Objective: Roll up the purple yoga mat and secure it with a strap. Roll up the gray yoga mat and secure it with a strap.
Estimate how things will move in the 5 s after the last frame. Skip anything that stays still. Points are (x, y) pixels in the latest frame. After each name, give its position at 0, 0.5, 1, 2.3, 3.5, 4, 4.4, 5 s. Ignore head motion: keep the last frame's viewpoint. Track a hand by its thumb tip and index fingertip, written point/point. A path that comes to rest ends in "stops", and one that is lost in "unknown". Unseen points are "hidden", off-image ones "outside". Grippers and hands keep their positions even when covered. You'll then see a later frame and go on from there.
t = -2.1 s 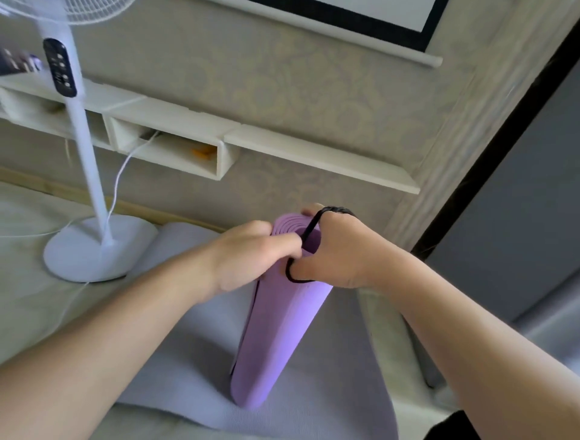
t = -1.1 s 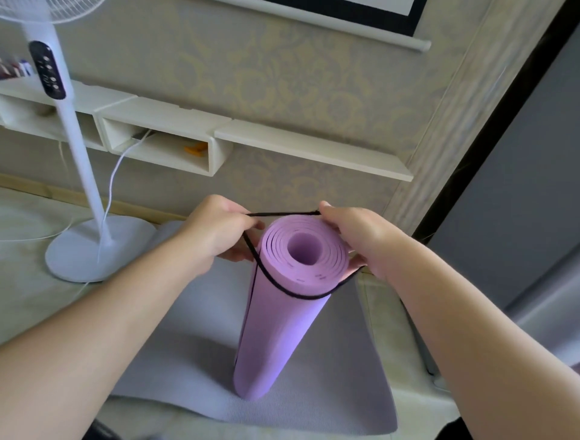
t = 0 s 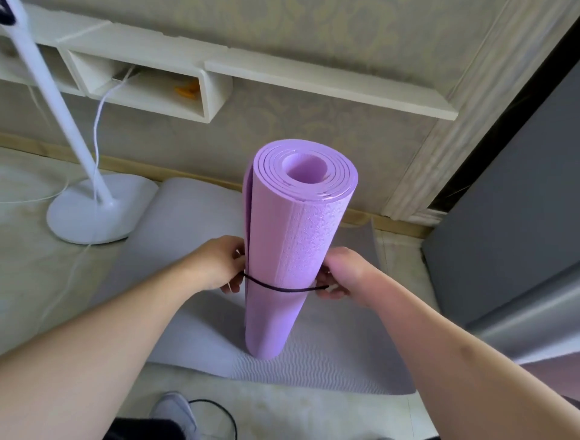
purple yoga mat: (288, 254) (288, 254) (333, 248) (579, 164) (525, 173) (479, 177) stops
black elastic strap: (285, 289) (289, 293) (301, 297) (512, 204) (495, 182) (470, 183) stops
gray yoga mat: (222, 304) (222, 304) (222, 304) (222, 304) (222, 304) (300, 250) (278, 255) (263, 307)
left hand: (238, 258)/(247, 267) (261, 263)/(260, 275) (265, 255)/(267, 271) (497, 199)/(498, 170) (454, 221)/(458, 202) (371, 281)/(376, 279) (372, 272)/(374, 281) (302, 257)/(322, 249)
right hand: (320, 271)/(322, 275) (331, 277)/(316, 282) (337, 261)/(324, 267) (503, 197)/(529, 178) (476, 218)/(482, 203) (386, 313)/(384, 302) (362, 284)/(364, 290) (362, 305)/(320, 257)

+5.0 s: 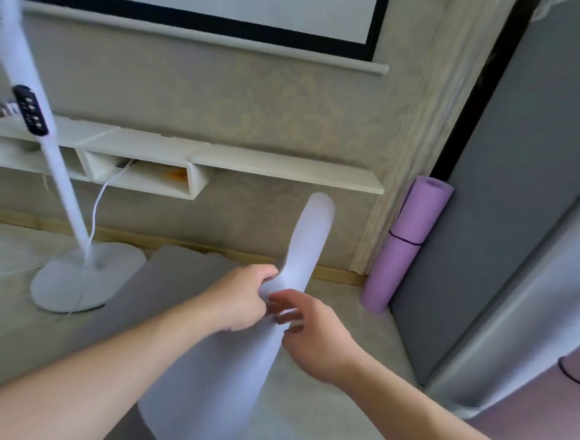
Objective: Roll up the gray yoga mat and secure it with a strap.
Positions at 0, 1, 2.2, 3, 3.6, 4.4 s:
gray yoga mat: (227, 349) (224, 336) (226, 344) (225, 348) (209, 369) (220, 364)
left hand: (256, 303)/(270, 296) (231, 321)/(215, 301) (232, 320)/(209, 311) (227, 316)/(198, 316) (227, 350)/(184, 353) (228, 364)/(199, 356)
right hand: (299, 338)/(268, 302) (271, 305)/(284, 271) (266, 314)/(285, 288) (256, 321)/(282, 293) (250, 337)/(275, 312) (258, 360)/(272, 336)

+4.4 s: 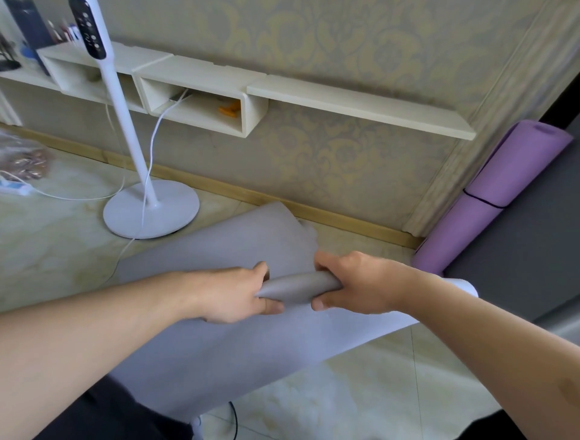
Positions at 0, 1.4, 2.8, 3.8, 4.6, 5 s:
gray yoga mat: (285, 304) (291, 301) (298, 297) (296, 298) (296, 301) (299, 296)
left hand: (282, 304)/(253, 292) (284, 307)/(253, 307) (292, 306)/(271, 293) (286, 310)/(262, 287) (284, 326)/(271, 301) (280, 312)/(264, 288)
right hand: (314, 306)/(331, 284) (316, 300)/(328, 282) (315, 305)/(323, 279) (315, 317)/(318, 279) (317, 315)/(321, 286) (321, 324)/(322, 282)

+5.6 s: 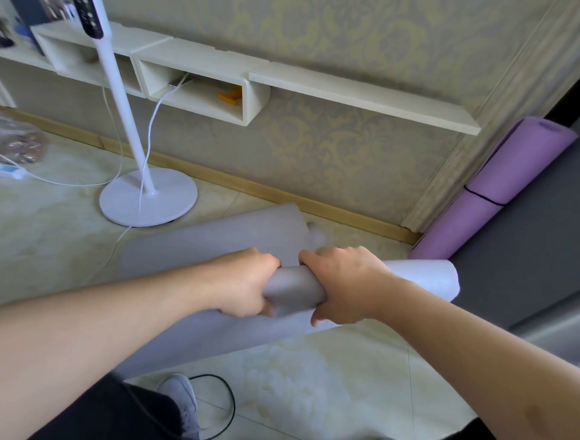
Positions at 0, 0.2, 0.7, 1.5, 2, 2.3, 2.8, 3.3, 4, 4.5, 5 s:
gray yoga mat: (293, 290) (290, 292) (290, 292) (293, 297) (287, 298) (284, 293) (288, 290) (292, 293) (289, 291) (291, 282) (296, 275)
left hand: (271, 311)/(263, 287) (275, 321)/(266, 282) (270, 318)/(267, 287) (273, 322)/(270, 278) (273, 333)/(267, 286) (274, 325)/(264, 290) (274, 322)/(264, 281) (270, 323)/(264, 280) (274, 322)/(269, 284) (277, 314)/(268, 277) (273, 302)/(268, 261)
right hand: (314, 317)/(313, 274) (311, 309)/(316, 286) (307, 309)/(314, 278) (307, 322)/(313, 290) (305, 319)/(311, 290) (305, 315)/(307, 271) (312, 316)/(308, 266) (310, 320)/(310, 273) (311, 319)/(309, 267) (311, 313)/(309, 259) (310, 303)/(318, 259)

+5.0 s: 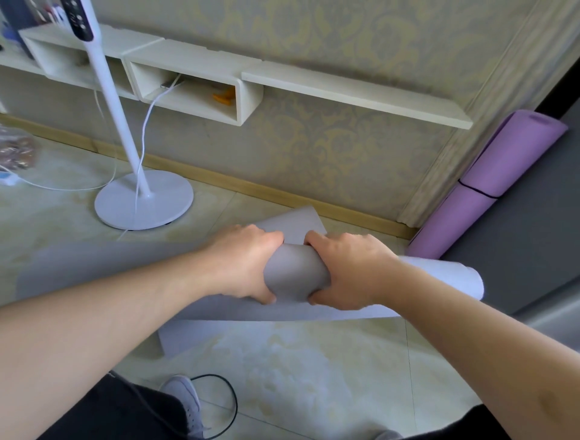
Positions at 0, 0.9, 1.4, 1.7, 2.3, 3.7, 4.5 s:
left hand: (272, 300)/(267, 260) (283, 305)/(274, 257) (282, 304)/(279, 256) (280, 290)/(273, 252) (281, 297)/(273, 260) (284, 298)/(281, 252) (293, 305)/(289, 261)
right hand: (309, 300)/(315, 256) (321, 298)/(328, 257) (323, 294)/(327, 251) (321, 299)/(324, 248) (316, 301)/(318, 248) (312, 301)/(311, 247) (313, 302)/(315, 254)

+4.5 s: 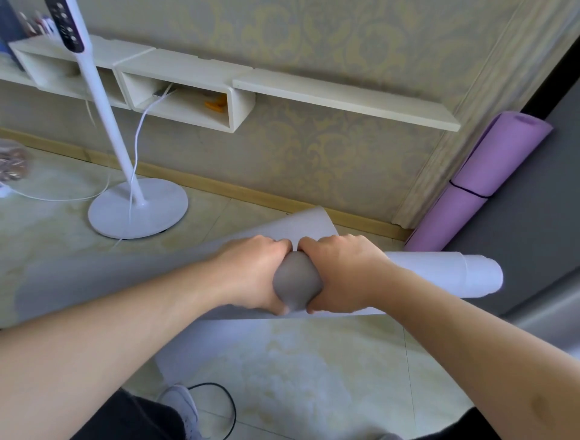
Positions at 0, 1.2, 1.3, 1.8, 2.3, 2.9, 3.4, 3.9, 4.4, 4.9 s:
gray yoga mat: (295, 281) (297, 282) (298, 282) (294, 279) (294, 271) (287, 289) (275, 292) (275, 297) (264, 297) (261, 303)
left hand: (287, 311)/(283, 266) (285, 320)/(282, 266) (286, 316)/(281, 265) (287, 311)/(273, 265) (284, 296)/(274, 250) (351, 289)/(322, 243) (332, 274)/(310, 238) (339, 284)/(315, 245) (323, 279)/(305, 239) (324, 288)/(303, 244)
right hand: (308, 307)/(308, 258) (307, 310)/(307, 259) (307, 310)/(308, 258) (305, 308)/(297, 247) (408, 209)/(424, 223) (390, 207)/(408, 205) (374, 199)/(376, 212) (382, 191)/(382, 214) (397, 179)/(352, 216) (336, 221)/(343, 231)

